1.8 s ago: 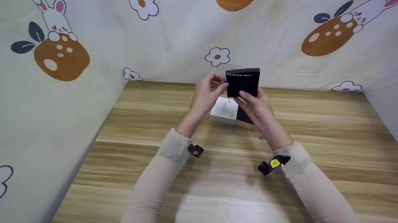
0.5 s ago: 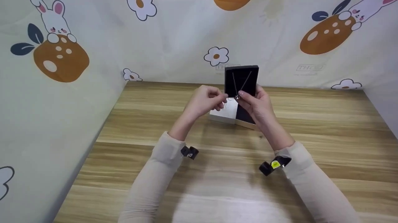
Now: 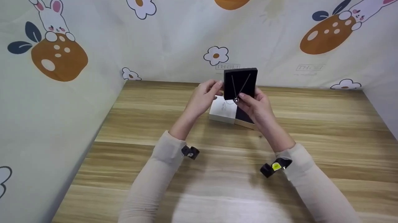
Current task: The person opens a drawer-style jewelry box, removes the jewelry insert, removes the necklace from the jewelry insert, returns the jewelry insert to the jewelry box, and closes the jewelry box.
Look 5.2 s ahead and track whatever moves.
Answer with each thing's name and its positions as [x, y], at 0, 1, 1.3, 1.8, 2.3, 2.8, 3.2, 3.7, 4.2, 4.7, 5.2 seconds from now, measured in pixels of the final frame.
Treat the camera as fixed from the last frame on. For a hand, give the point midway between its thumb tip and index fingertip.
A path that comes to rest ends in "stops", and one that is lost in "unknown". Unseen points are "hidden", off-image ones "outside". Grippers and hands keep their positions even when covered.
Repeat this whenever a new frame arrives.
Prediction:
black jewelry insert: [240, 84] [235, 91] [235, 92] [235, 93] [234, 97] [235, 102] [233, 106] [235, 105] [235, 104] [236, 103] [238, 102]
silver pendant necklace: [237, 94] [230, 99] [235, 91] [231, 97] [228, 102] [225, 108] [221, 107] stops
left hand: [221, 86] [215, 88] [231, 92] [231, 95] [229, 97] [232, 92] [234, 89] [228, 85] [222, 85] [218, 86] [216, 90]
right hand: [239, 91] [242, 95] [239, 95] [235, 98] [235, 100] [236, 102] [237, 105] [242, 105] [242, 105] [244, 104] [246, 102]

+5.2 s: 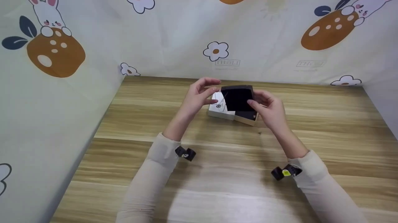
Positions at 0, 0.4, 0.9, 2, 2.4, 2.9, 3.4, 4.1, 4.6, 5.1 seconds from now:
silver pendant necklace: [220, 103] [222, 102] [223, 103] [222, 105] [223, 107] [224, 108] [224, 109] [224, 111] [224, 112] [223, 115]
left hand: [216, 87] [217, 93] [216, 96] [219, 98] [217, 94] [216, 97] [217, 99] [216, 94] [218, 93] [218, 101]

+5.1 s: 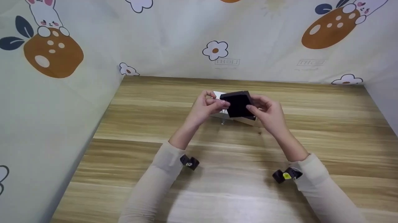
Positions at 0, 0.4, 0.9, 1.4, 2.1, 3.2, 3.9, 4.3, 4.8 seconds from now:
black jewelry insert: [238, 104] [238, 106] [238, 107] [240, 109] [242, 110] [246, 110] stops
silver pendant necklace: [223, 115] [222, 113] [217, 109] [212, 105] [191, 94] [164, 94] [145, 99] [148, 102] [150, 103]
left hand: [217, 101] [215, 99] [213, 94] [208, 91] [186, 76] [153, 77] [133, 80] [136, 84] [141, 84]
right hand: [244, 104] [245, 106] [246, 108] [248, 108] [250, 109] [254, 109] stops

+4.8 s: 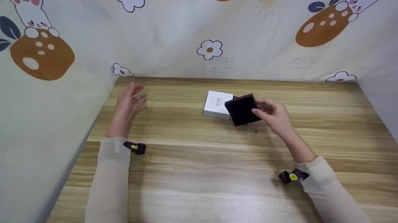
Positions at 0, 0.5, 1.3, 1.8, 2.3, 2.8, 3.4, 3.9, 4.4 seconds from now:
black jewelry insert: [243, 110] [243, 110] [243, 111] [245, 110] [247, 106] [250, 103] [252, 103] [251, 104] [244, 106]
left hand: [135, 85] [138, 91] [151, 102] [159, 103] [172, 99] [190, 99] [213, 105] [222, 107] [221, 106]
right hand: [250, 109] [250, 109] [251, 109] [252, 109] [255, 106] [257, 103] [259, 102] [257, 100] [253, 102]

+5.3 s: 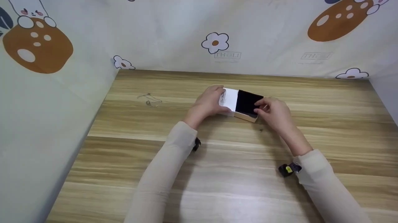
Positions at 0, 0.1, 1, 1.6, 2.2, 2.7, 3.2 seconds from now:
tan jewelry box drawer: [246, 113] [246, 113] [246, 113] [246, 113] [248, 107] [246, 107] [241, 104]
right hand: [253, 109] [253, 110] [238, 111] [235, 116] [251, 106] [250, 108] [239, 105]

